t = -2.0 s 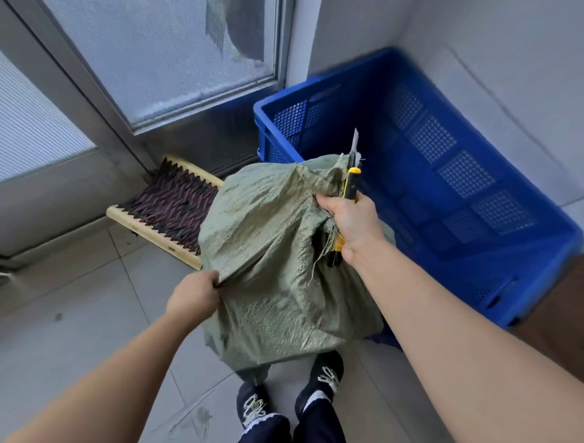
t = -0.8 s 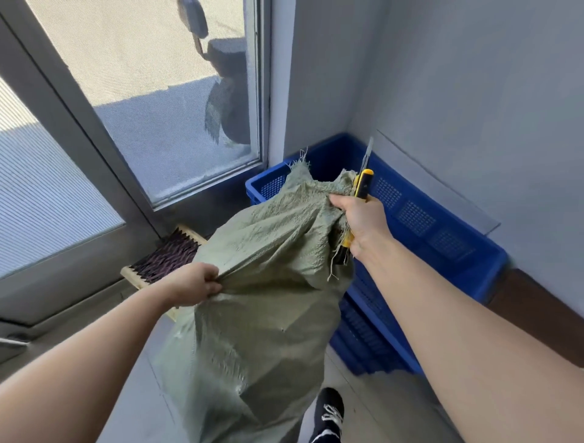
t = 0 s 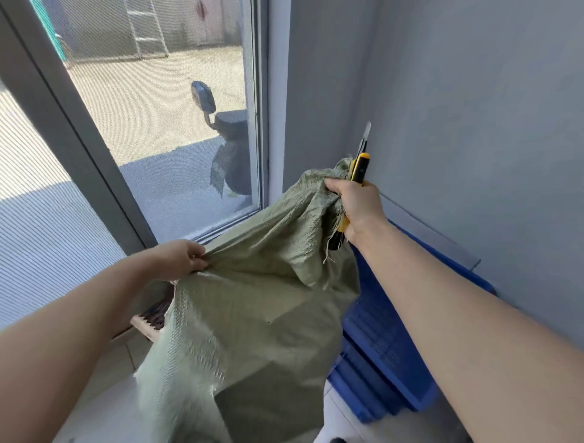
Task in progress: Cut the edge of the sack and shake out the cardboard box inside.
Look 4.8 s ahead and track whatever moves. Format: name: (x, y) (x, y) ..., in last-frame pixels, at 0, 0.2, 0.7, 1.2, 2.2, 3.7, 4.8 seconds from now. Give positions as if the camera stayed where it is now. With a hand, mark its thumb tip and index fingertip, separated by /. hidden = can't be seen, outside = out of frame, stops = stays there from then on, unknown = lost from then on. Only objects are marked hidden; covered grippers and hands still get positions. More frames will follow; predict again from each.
green woven sack: (255, 324) (264, 312) (298, 288) (320, 260) (345, 260) (355, 272) (360, 272)
yellow and black utility knife: (352, 192) (374, 172) (425, 188) (413, 219) (401, 204) (405, 234) (404, 231)
left hand: (206, 264)/(200, 270) (218, 239)/(213, 244) (277, 207)/(273, 212) (326, 181)/(326, 187) (372, 185)/(369, 190) (382, 216)/(385, 216) (388, 209)/(389, 208)
right hand: (316, 182)/(324, 185) (339, 161)/(348, 163) (402, 178)/(411, 180) (391, 202)/(400, 213) (392, 196)/(390, 201) (389, 226)/(397, 228) (387, 225)/(397, 224)

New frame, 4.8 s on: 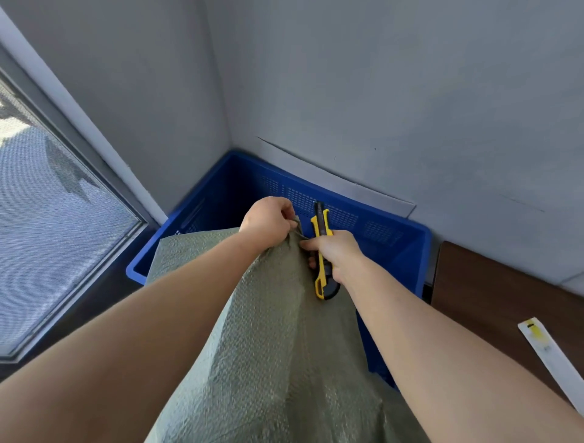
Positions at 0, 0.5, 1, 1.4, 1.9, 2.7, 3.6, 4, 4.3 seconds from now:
green woven sack: (278, 347) (264, 344) (286, 338) (286, 346) (266, 360) (282, 355) (270, 355) (268, 338) (266, 334)
yellow and black utility knife: (323, 251) (338, 237) (335, 261) (324, 256) (331, 244) (339, 259) (359, 274) (360, 303) (358, 286)
left hand: (293, 221)/(293, 220) (282, 247)/(268, 248) (276, 205)/(275, 209) (283, 205)/(285, 208) (277, 282)/(257, 275) (262, 223)/(263, 229) (266, 243)/(263, 249) (269, 221)/(268, 229) (255, 222)/(254, 228)
right hand: (298, 247)/(312, 244) (319, 229)/(330, 229) (298, 250)/(313, 253) (301, 262)/(307, 253) (312, 246)/(322, 243) (316, 259)/(327, 253) (334, 272)/(343, 264) (335, 313)/(345, 299) (335, 282)/(339, 280)

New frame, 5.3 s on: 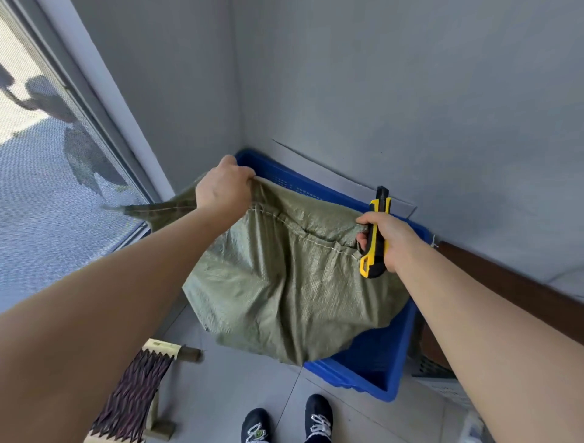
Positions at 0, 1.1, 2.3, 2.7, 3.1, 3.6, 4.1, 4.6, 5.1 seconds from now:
green woven sack: (287, 274) (290, 255) (282, 247) (295, 249) (333, 228) (313, 210) (289, 168) (307, 43) (287, 84)
yellow and black utility knife: (376, 234) (358, 225) (398, 223) (433, 220) (522, 145) (504, 106) (541, 9) outside outside
left hand: (242, 175)/(252, 180) (298, 208)/(295, 210) (197, 181)/(203, 178) (211, 163)/(219, 167) (211, 98)/(240, 100) (223, 57)/(251, 57) outside outside outside
right hand: (353, 224)/(359, 226) (334, 218)/(343, 215) (383, 212)/(393, 213) (416, 205)/(428, 207) (496, 126)/(523, 127) (482, 89)/(502, 82) outside outside outside

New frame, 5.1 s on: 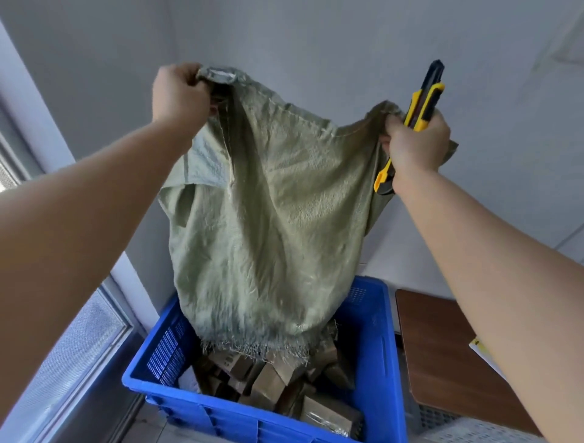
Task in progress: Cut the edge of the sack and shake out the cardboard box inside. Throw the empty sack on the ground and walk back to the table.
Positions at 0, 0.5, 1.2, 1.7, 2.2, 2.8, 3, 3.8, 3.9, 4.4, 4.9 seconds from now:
green woven sack: (272, 219) (252, 254) (255, 272) (242, 284) (242, 234) (264, 275) (277, 336) hidden hidden hidden hidden
yellow and black utility knife: (411, 128) (378, 183) (371, 199) (361, 224) (390, 125) (457, 144) (455, 207) hidden hidden hidden hidden
left hand: (200, 86)/(222, 83) (199, 152)/(217, 156) (191, 174)/(207, 176) (189, 201)/(198, 214) (156, 85)/(176, 90) (106, 115)/(144, 123) (104, 178)/(139, 185) unknown
right hand: (387, 114)/(399, 115) (357, 175)/(366, 171) (351, 187)/(360, 186) (341, 212)/(348, 207) (368, 113)/(384, 111) (416, 135)/(440, 135) (426, 193)/(450, 193) unknown

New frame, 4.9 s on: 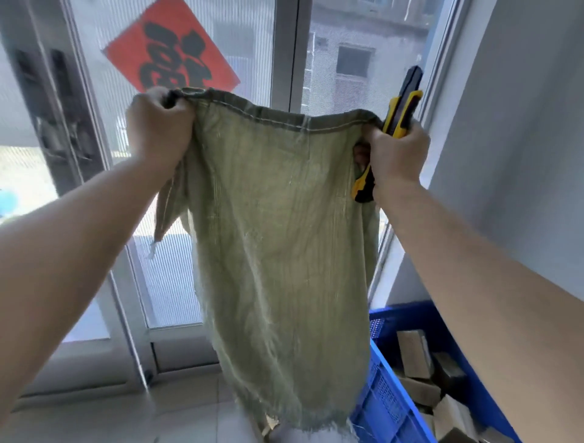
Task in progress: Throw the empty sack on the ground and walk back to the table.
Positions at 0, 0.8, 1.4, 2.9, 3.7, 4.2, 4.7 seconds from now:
green woven sack: (278, 256) outside outside hidden hidden hidden hidden
yellow and black utility knife: (391, 133) (168, 215) outside outside hidden hidden hidden
left hand: (178, 102)/(181, 120) outside unknown
right hand: (364, 136)/(379, 133) (143, 214)/(146, 215) outside outside unknown

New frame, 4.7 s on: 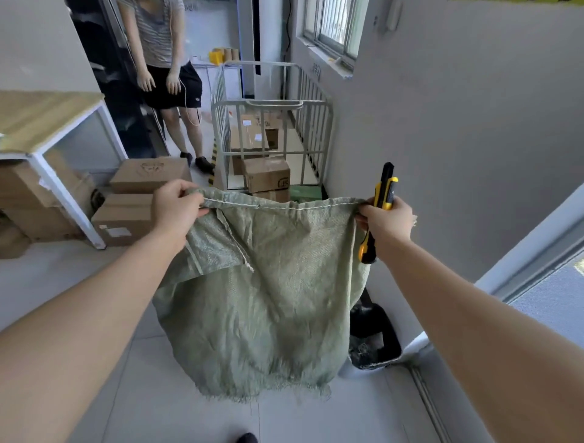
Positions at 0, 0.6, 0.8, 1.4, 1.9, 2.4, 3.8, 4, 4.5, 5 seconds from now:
green woven sack: (265, 292) (266, 282) (269, 293) (267, 320) (270, 328) (274, 318) (274, 318) hidden hidden hidden
yellow and black utility knife: (379, 213) (335, 247) (328, 265) (315, 326) (314, 345) (313, 328) (528, 437) outside hidden hidden
left hand: (199, 200)/(204, 192) (233, 243)/(234, 234) (240, 265)/(242, 256) (247, 332)/(248, 327) (257, 345)/(254, 347) (265, 319)/(266, 320) (467, 338)/(473, 347) outside unknown
right hand: (364, 212)/(367, 206) (327, 246)/(329, 244) (321, 265)/(321, 261) (308, 325)/(310, 322) (309, 343)/(308, 342) (312, 327)/(309, 325) (514, 431)/(521, 421) outside unknown

